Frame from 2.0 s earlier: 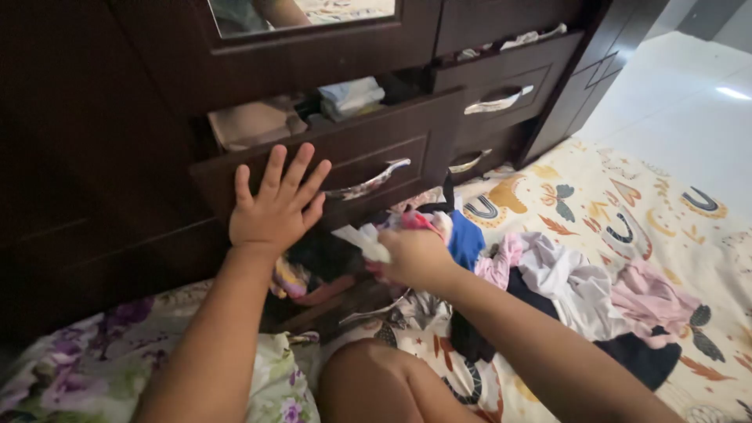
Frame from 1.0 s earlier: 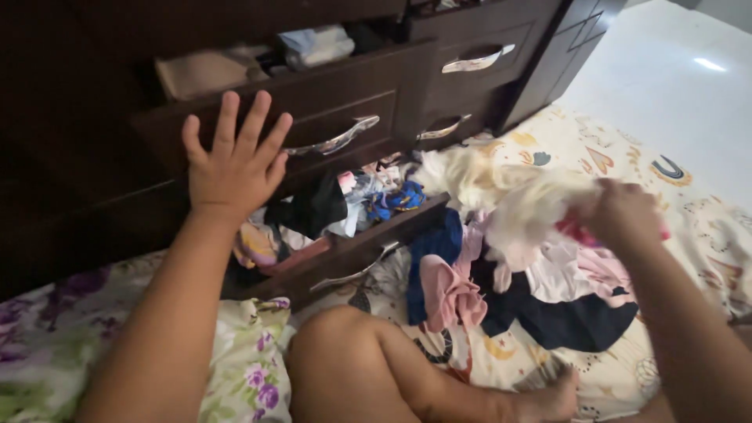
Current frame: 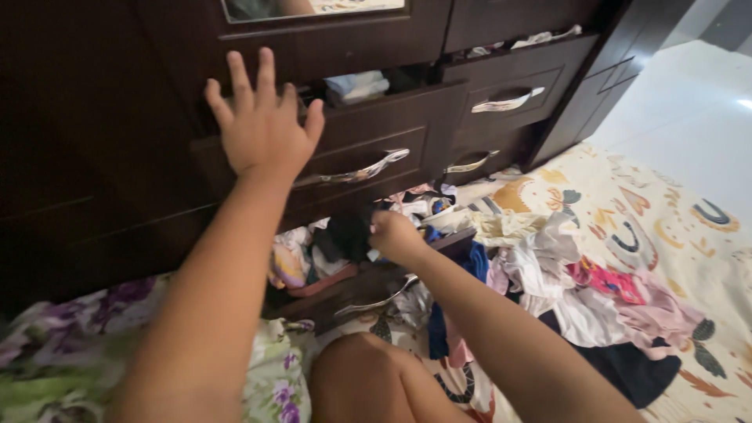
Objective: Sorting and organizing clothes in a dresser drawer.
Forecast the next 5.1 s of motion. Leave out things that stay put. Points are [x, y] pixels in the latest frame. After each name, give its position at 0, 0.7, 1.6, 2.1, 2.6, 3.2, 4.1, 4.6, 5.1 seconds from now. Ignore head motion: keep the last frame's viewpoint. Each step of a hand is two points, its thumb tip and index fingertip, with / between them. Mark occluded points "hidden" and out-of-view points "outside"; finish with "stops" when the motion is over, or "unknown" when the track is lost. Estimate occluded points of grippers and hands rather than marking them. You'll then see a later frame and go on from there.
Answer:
dark wooden drawer with silver handle: [350, 159] [351, 147] [345, 152] [342, 155] [338, 153] [337, 148] [340, 149] [333, 155] [334, 144]
mustard garment with purple strap: hidden [433, 210] [531, 241] [487, 234] hidden hidden hidden hidden hidden
light blue and dark clothes bundle: [382, 221] [382, 221] [382, 221] [368, 232] [366, 239] [544, 243] [497, 204] stops
blue, yellow and grey clothes bundle: hidden hidden hidden hidden hidden hidden [393, 222] [432, 254] [546, 255]
left hand: [314, 103]/[285, 90] [309, 98]/[288, 93] [294, 103]/[273, 71] [293, 108]/[278, 79] [289, 98]/[270, 59] [286, 100]/[268, 57] [294, 97]/[269, 55] [295, 98]/[270, 63] [290, 88]/[273, 48]
right hand: [373, 241]/[377, 234] [374, 230]/[412, 191] [579, 253]/[582, 259] [374, 266]/[388, 201] [401, 242]/[390, 220] [641, 263]/[629, 226] [359, 258]/[371, 192] [467, 286]/[455, 248] unknown

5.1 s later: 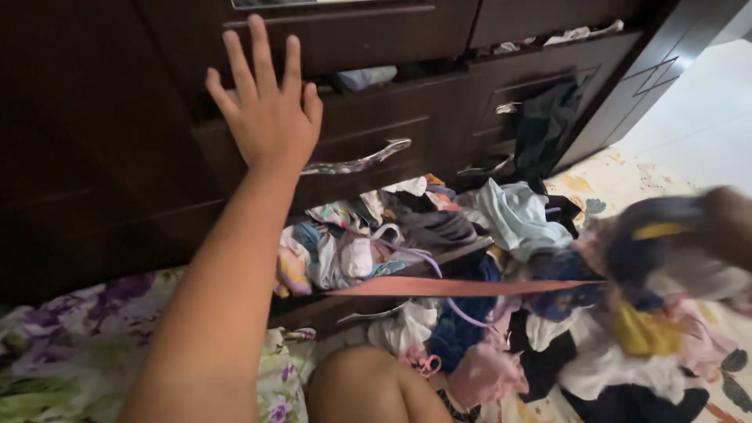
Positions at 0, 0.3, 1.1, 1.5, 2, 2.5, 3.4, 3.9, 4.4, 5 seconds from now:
blue, yellow and grey clothes bundle: [564, 267] [634, 270] [634, 270] [634, 270] [634, 270] hidden hidden hidden hidden hidden
grey, black and polka-dot clothes bundle: [376, 241] [376, 241] [380, 224] [382, 249] [494, 262] outside [605, 271] [605, 271] [605, 271] hidden
multicolour print and red clothes bundle: hidden hidden hidden hidden [383, 201] [383, 201] [369, 236] [387, 227] [623, 215] [609, 258]
left hand: [307, 89]/[292, 48] [304, 84]/[291, 40] [334, 148]/[324, 100] [350, 243]/[352, 208] [475, 245]/[466, 231] outside [327, 266]/[324, 220] [353, 249]/[344, 219] [566, 230]/[557, 179] [496, 243]/[493, 214]

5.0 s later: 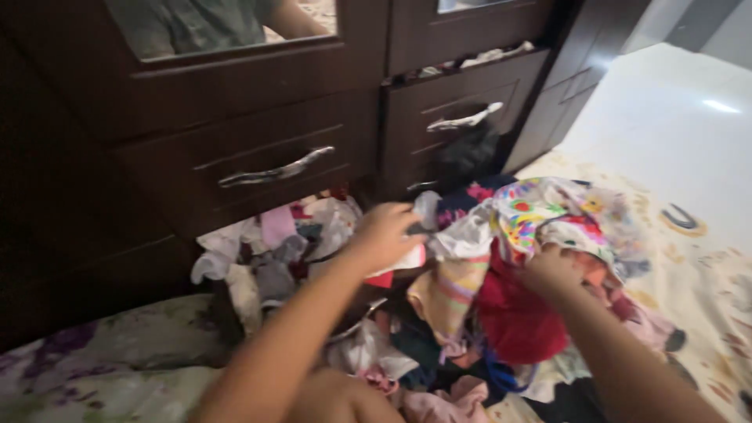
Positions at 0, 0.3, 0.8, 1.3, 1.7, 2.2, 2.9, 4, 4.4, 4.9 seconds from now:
pink, white and red clothes bundle: [282, 233] [275, 226] [272, 226] [290, 236] [279, 239] [263, 232] [299, 267] [351, 204] [531, 140] [508, 216]
left hand: [420, 243]/[416, 217] [284, 258]/[275, 220] [291, 239]/[270, 207] [301, 269]/[306, 251] [306, 273]/[304, 272] [302, 258]/[283, 241] [312, 269]/[313, 268] [348, 205]/[338, 180] [487, 184]/[474, 134] [342, 238]/[341, 223]
right hand: [512, 267]/[530, 248] [437, 233]/[449, 227] [308, 225]/[320, 195] [334, 248]/[337, 241] [315, 251]/[326, 247] [306, 289]/[319, 279] [307, 243]/[312, 233] [379, 164]/[374, 156] [578, 121]/[606, 88] [512, 250]/[535, 244]

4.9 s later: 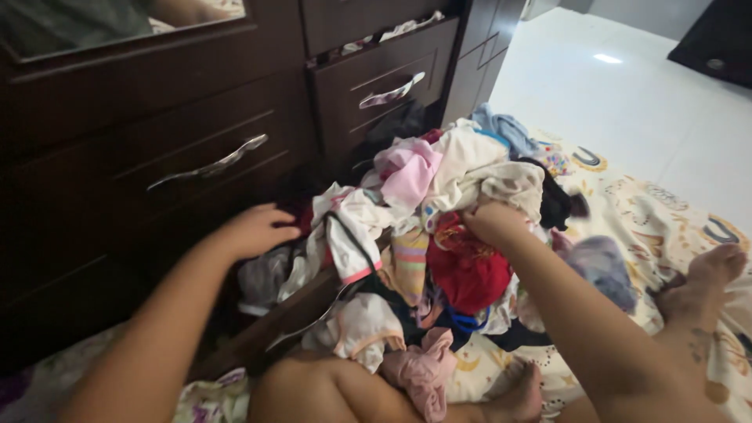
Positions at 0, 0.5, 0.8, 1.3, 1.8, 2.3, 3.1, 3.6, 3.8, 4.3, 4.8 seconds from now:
pink, white and red clothes bundle: [452, 182] [291, 153] stops
grey, white and red clothes bundle: [323, 241] [323, 241] [301, 248] [295, 267] [286, 242] [453, 135] [392, 165] stops
small white cloth: hidden hidden hidden hidden hidden [304, 251] [318, 288] [252, 226] [315, 190] [361, 128] hidden
green garment: hidden hidden hidden hidden hidden hidden [159, 301] [159, 301] [159, 301] [200, 276] [349, 107]
left hand: [296, 235]/[292, 220] [256, 286]/[243, 262] [265, 308]/[248, 259] [267, 332]/[262, 287] [255, 264]/[255, 249] [328, 163]/[314, 109] [240, 293]/[239, 292] [267, 246]/[262, 218] [253, 282]/[256, 262] [244, 272]/[247, 260] [214, 290]/[211, 285]
right hand: [461, 214]/[480, 204] [358, 245]/[366, 228] [318, 259]/[314, 239] [300, 295]/[278, 261] [294, 255]/[302, 242] [469, 98]/[500, 77] [333, 288]/[325, 282] [283, 248]/[273, 214] [342, 183]/[346, 176] [323, 220]/[311, 181] [344, 135]/[366, 126]

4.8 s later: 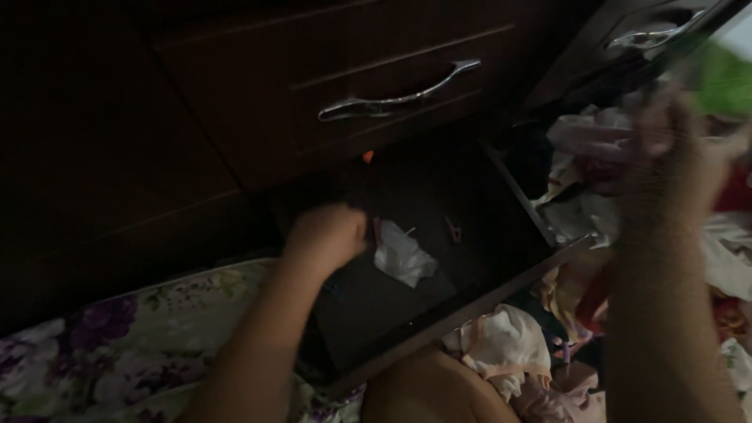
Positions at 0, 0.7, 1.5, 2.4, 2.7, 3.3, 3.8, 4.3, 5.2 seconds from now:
green garment: [719, 76] [663, 89] stops
clear plastic bag: [403, 254] [403, 254] [403, 254] [403, 254] [393, 275] [391, 221] [392, 214] [480, 238] [632, 303]
small orange piece: [368, 156] [368, 156] [368, 156] [377, 203] [379, 218] hidden hidden [492, 228] hidden
left hand: [361, 247]/[356, 237] [375, 214]/[360, 199] [366, 192]/[357, 180] [391, 216]/[395, 206] [377, 273]/[397, 263] [368, 193]/[359, 183] [379, 170]/[367, 182] [420, 209]/[419, 194] [483, 241]/[473, 235]
right hand: [637, 111]/[668, 104] [435, 246]/[425, 233] [387, 200]/[384, 195] [380, 170]/[377, 164] [409, 211]/[393, 199] [399, 202]/[393, 191] [396, 196]/[391, 180] [491, 214]/[487, 216] [671, 252]/[674, 245]

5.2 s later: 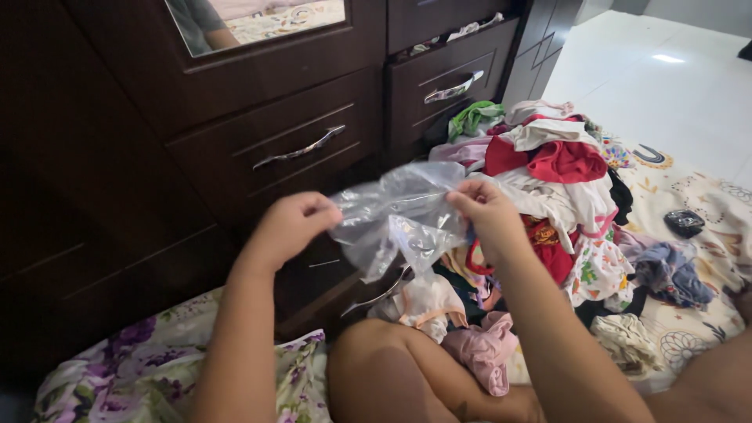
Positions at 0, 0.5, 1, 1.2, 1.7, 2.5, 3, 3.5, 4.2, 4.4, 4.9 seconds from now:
clear plastic bag: [397, 217] [353, 226] [365, 224] [372, 225] [400, 239] [382, 230] [392, 240] [407, 246] [396, 264] [389, 266] [400, 263]
small orange piece: hidden hidden hidden hidden [444, 236] [492, 213] hidden hidden hidden hidden hidden
left hand: [336, 216]/[337, 217] [316, 183]/[316, 186] [263, 200]/[268, 206] [279, 204]/[260, 208] [389, 284]/[397, 201] [319, 193]/[315, 200] [343, 206]/[341, 210] [379, 233]/[379, 224] [387, 234]/[398, 221] [399, 233]/[404, 227] [404, 229]/[404, 225]
right hand: [449, 198]/[454, 195] [395, 249]/[397, 216] [445, 210]/[444, 213] [441, 215]/[442, 219] [435, 217]/[438, 231] [490, 193]/[486, 199] [384, 257]/[384, 249] [387, 242]/[396, 227] [409, 228]/[414, 225] stops

